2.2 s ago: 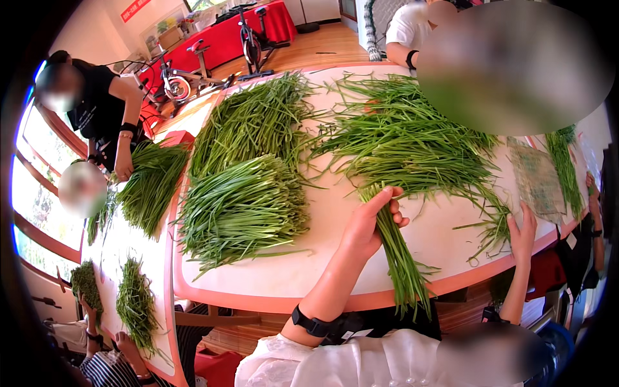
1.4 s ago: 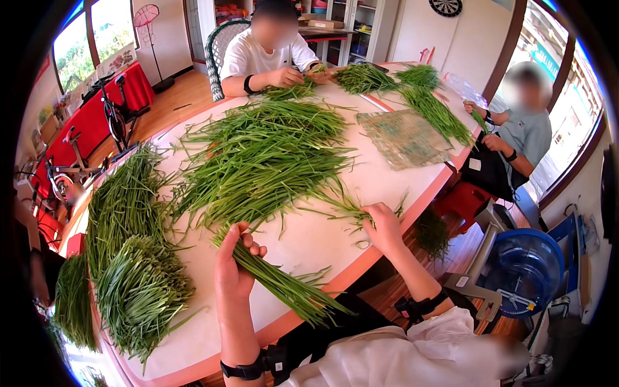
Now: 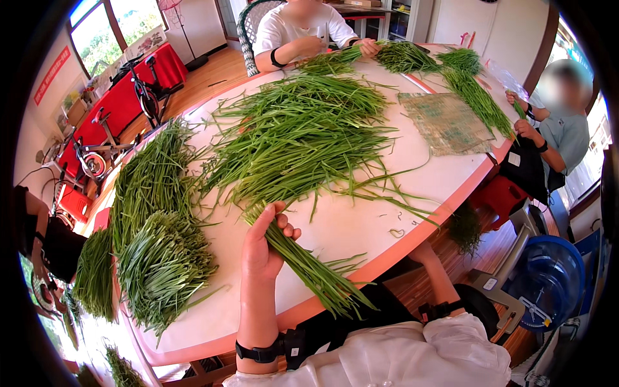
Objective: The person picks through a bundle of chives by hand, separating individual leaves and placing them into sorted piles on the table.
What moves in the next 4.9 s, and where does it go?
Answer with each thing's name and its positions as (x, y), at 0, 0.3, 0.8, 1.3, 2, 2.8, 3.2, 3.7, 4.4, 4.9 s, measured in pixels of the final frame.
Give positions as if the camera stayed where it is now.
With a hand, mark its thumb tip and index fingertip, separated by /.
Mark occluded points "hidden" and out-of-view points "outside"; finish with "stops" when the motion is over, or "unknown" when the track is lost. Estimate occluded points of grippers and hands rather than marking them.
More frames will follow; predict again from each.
bundle of chives: (306, 263) (303, 268) (296, 272) (295, 273) (292, 274) (284, 269) (284, 271) (293, 276) (289, 276) (284, 280)
single chive stalk: hidden hidden (362, 193) (343, 204) (334, 227) (299, 245) hidden hidden hidden hidden
left hand: (268, 207)/(280, 206) (267, 209)/(277, 207) (261, 214)/(273, 212) (259, 216)/(270, 211) (247, 214)/(252, 209) (232, 213)/(241, 204) (234, 211)/(244, 203) (251, 211)/(259, 214) (265, 215)/(270, 216) (265, 218)/(269, 219)
right hand: (399, 241)/(402, 225) (400, 268)/(398, 265) (358, 193)/(356, 190) (304, 183)/(301, 177) (298, 231)/(290, 219) (334, 182)/(331, 173) (288, 235)/(295, 226) (285, 230)/(288, 221) (283, 214)/(283, 219) (280, 217)/(278, 216)

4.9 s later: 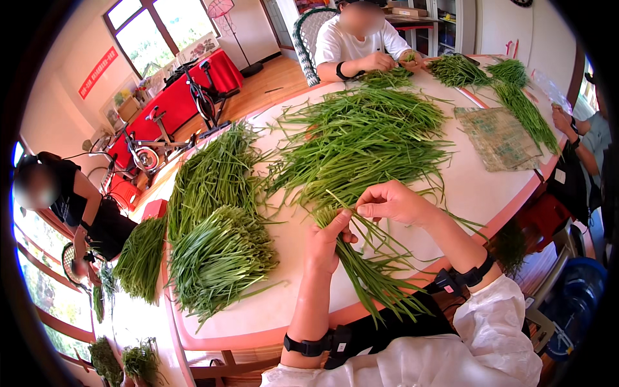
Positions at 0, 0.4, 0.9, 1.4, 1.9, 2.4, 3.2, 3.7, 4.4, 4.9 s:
bundle of chives: (356, 267) (357, 267) (357, 269) (361, 267) (360, 264) (374, 259) (384, 252) (378, 244) (365, 253) (360, 252)
single chive stalk: (366, 223) (367, 226) (362, 234) (365, 232) (364, 227) (370, 219) (385, 216) (383, 217) hidden hidden
left hand: (346, 211)/(348, 212) (352, 214)/(352, 216) (355, 218)/(355, 221) (355, 216)/(356, 218) (346, 208)/(354, 210) (349, 198)/(357, 198) (354, 193)/(361, 192) (327, 190)/(338, 188) (324, 194)/(334, 187) (324, 196)/(334, 191)
right hand: (360, 210)/(357, 210) (352, 209)/(349, 207) (404, 170)/(401, 175) (368, 193)/(370, 192) (415, 180)/(411, 164) (450, 187)/(443, 169) (388, 226)/(393, 236) (454, 225)/(449, 232) (397, 196)/(392, 192) (457, 189)/(457, 188)

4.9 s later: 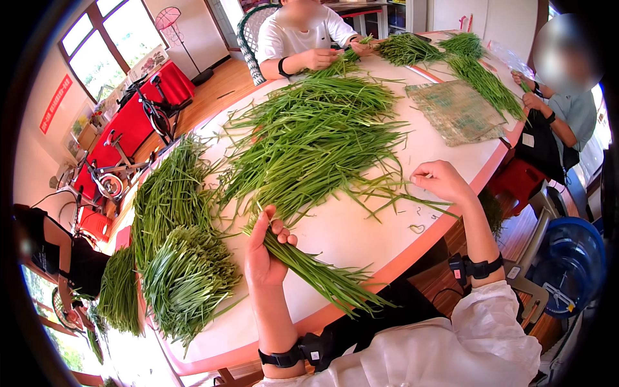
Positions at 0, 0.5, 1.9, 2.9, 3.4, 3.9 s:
bundle of chives: (309, 269) (323, 271) (316, 270) (304, 274) (295, 282) (293, 285)
left hand: (260, 216)/(271, 208) (268, 216)/(278, 209) (268, 215)/(278, 209) (259, 225)/(267, 220) (252, 234)/(258, 227) (247, 238)/(256, 225)
right hand: (415, 180)/(416, 178) (369, 203)/(374, 179) (412, 187)/(413, 184) (307, 199)/(304, 188) (298, 194)/(298, 182) (279, 233)/(282, 237)

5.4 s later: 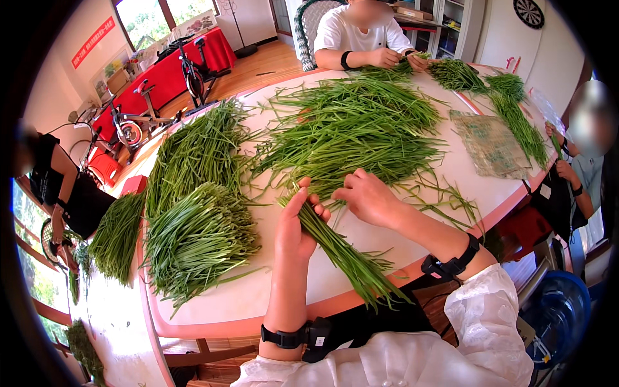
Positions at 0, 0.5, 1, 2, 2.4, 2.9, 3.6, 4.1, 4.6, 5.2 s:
bundle of chives: (339, 251) (345, 249) (343, 250) (354, 251) (357, 253) (356, 251) (353, 248) (355, 247) (354, 247) (351, 241)
left hand: (302, 189)/(306, 178) (308, 190)/(315, 180) (305, 186)/(315, 185) (322, 183)/(334, 174) (335, 186)/(348, 179) (349, 195)/(353, 195) (323, 182)/(333, 180) (322, 179)/(332, 178) (330, 184)/(335, 177) (313, 179)/(323, 178)
right hand: (350, 205)/(345, 198) (346, 183)/(345, 182) (361, 218)/(355, 216) (333, 194)/(332, 197) (348, 188)/(343, 193) (400, 183)/(397, 190) (447, 187)/(457, 189) (366, 196)/(365, 192) (362, 181)/(358, 180) (419, 192)/(417, 197)

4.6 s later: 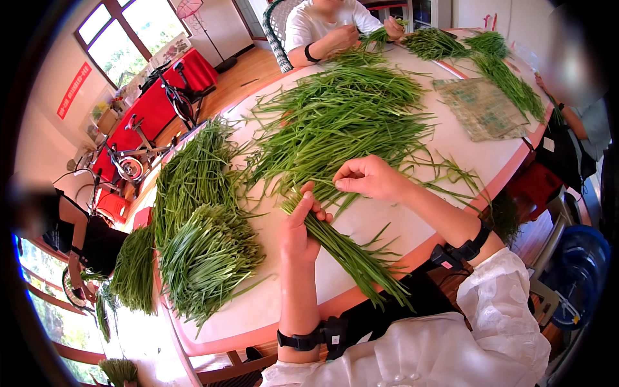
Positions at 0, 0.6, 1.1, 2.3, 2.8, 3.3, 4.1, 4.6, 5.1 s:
left hand: (306, 194)/(312, 185) (289, 192)/(300, 189) (295, 191)/(303, 187) (287, 195)/(298, 190) (299, 193)/(307, 189) (301, 198)/(309, 194) (310, 197)/(317, 195) (300, 194)/(303, 187) (297, 196)/(302, 187)
right hand: (339, 185)/(336, 183) (401, 183)/(402, 188) (352, 201)/(349, 197) (411, 171)/(411, 175) (335, 207)/(337, 193) (326, 204)/(326, 201) (402, 159)/(405, 168) (361, 184)/(360, 181) (343, 175)/(343, 172)

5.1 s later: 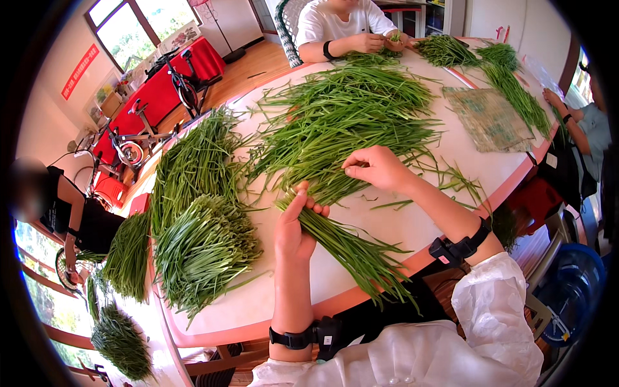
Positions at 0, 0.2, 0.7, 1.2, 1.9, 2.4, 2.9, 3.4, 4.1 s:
bundle of chives: (344, 247) (347, 250) (346, 248) (353, 245) (328, 240) (224, 303) (69, 262) (174, 267) (157, 290)
left hand: (300, 192)/(306, 183) (307, 193)/(310, 182) (302, 189)/(309, 182) (304, 187)/(313, 177) (265, 194)/(273, 185) (114, 244)/(130, 225) (68, 245)/(77, 230) (200, 232)/(192, 223) (215, 254)/(186, 228)
right hand: (348, 174)/(348, 170) (342, 177)/(340, 173) (357, 188)/(357, 187) (353, 203)/(347, 209) (442, 193)/(436, 201) (447, 221)/(447, 226) (448, 235)/(450, 241) (437, 243)/(437, 248) (433, 247)/(435, 252)

